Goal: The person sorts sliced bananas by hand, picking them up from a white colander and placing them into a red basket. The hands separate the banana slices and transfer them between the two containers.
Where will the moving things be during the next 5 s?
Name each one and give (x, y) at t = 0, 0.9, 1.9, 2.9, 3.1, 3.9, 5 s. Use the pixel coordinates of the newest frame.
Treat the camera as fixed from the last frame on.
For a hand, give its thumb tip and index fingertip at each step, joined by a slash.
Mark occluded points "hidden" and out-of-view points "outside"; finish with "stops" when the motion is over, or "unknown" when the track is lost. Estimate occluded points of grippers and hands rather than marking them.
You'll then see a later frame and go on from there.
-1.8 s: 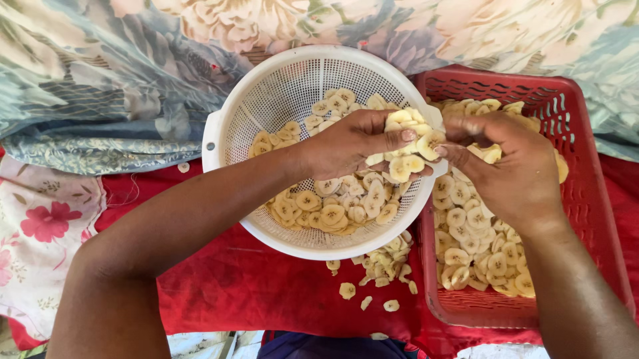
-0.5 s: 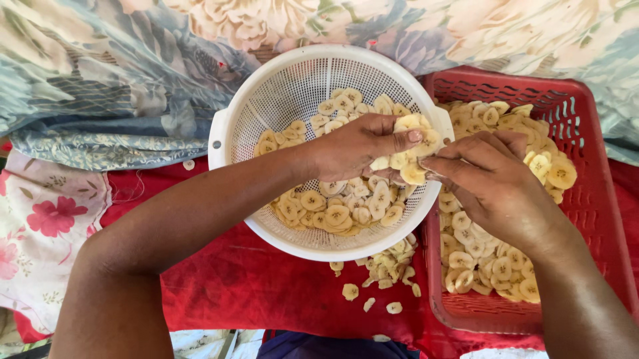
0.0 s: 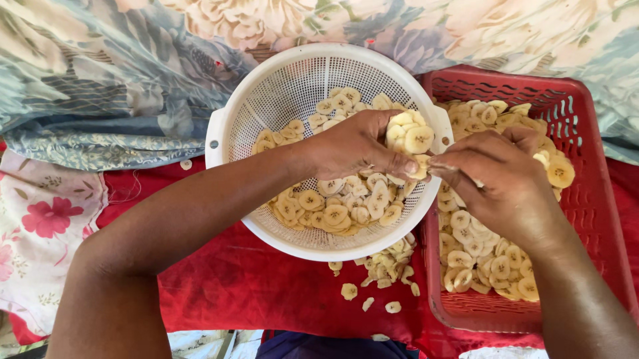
handful of banana slices: (409, 140) (403, 128) (408, 153) (410, 163) (411, 161) (413, 154) (414, 146)
left hand: (411, 166)/(429, 138) (410, 123)/(425, 120) (408, 145)/(432, 149) (412, 146)/(434, 154) (409, 150)/(427, 151) (409, 127)/(433, 152) (413, 142)/(440, 136)
right hand: (438, 179)/(439, 165) (425, 219)/(424, 203) (421, 168)/(436, 148) (423, 191)/(425, 162) (423, 191)/(428, 172) (419, 177)/(434, 154) (519, 193)/(521, 185)

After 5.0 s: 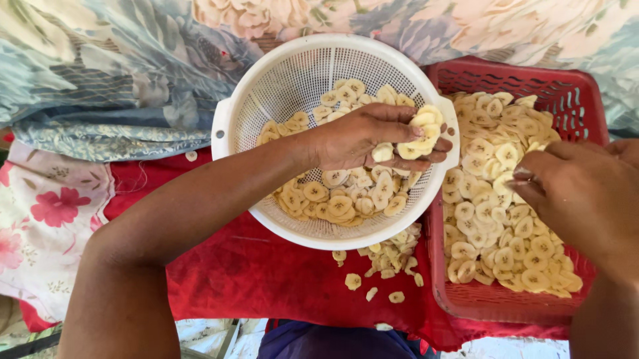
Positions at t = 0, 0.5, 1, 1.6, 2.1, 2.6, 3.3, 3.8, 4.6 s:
handful of banana slices: (419, 135) (417, 135) (416, 133) (419, 138) (421, 144) (419, 142) (425, 139) (422, 140) (423, 158)
banana slice: hidden hidden hidden hidden hidden hidden (438, 147) (483, 147) hidden
left hand: (418, 130)/(445, 125) (418, 132)/(440, 129) (415, 119)/(438, 128) (417, 119)/(442, 132) (416, 114)/(441, 142) (421, 132)/(443, 133) (423, 143)/(442, 135) (409, 153)/(444, 136) (413, 158)/(442, 145)
right hand: (523, 183)/(526, 175) (392, 268)/(374, 240) (439, 253)/(411, 239) (557, 121)/(561, 111) (429, 165)/(448, 135) (437, 163)/(436, 139) (520, 181)/(518, 175) (496, 151)/(504, 142) (441, 136)/(440, 139)

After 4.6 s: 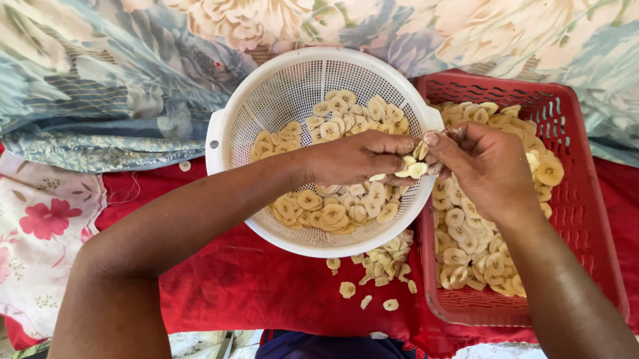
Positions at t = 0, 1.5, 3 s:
handful of banana slices: (413, 165) (406, 148) (397, 155)
left hand: (403, 164)/(431, 151) (401, 117)/(429, 142) (396, 152)/(422, 120)
right hand: (429, 143)/(429, 146) (505, 162)/(509, 157) (447, 159)/(439, 152)

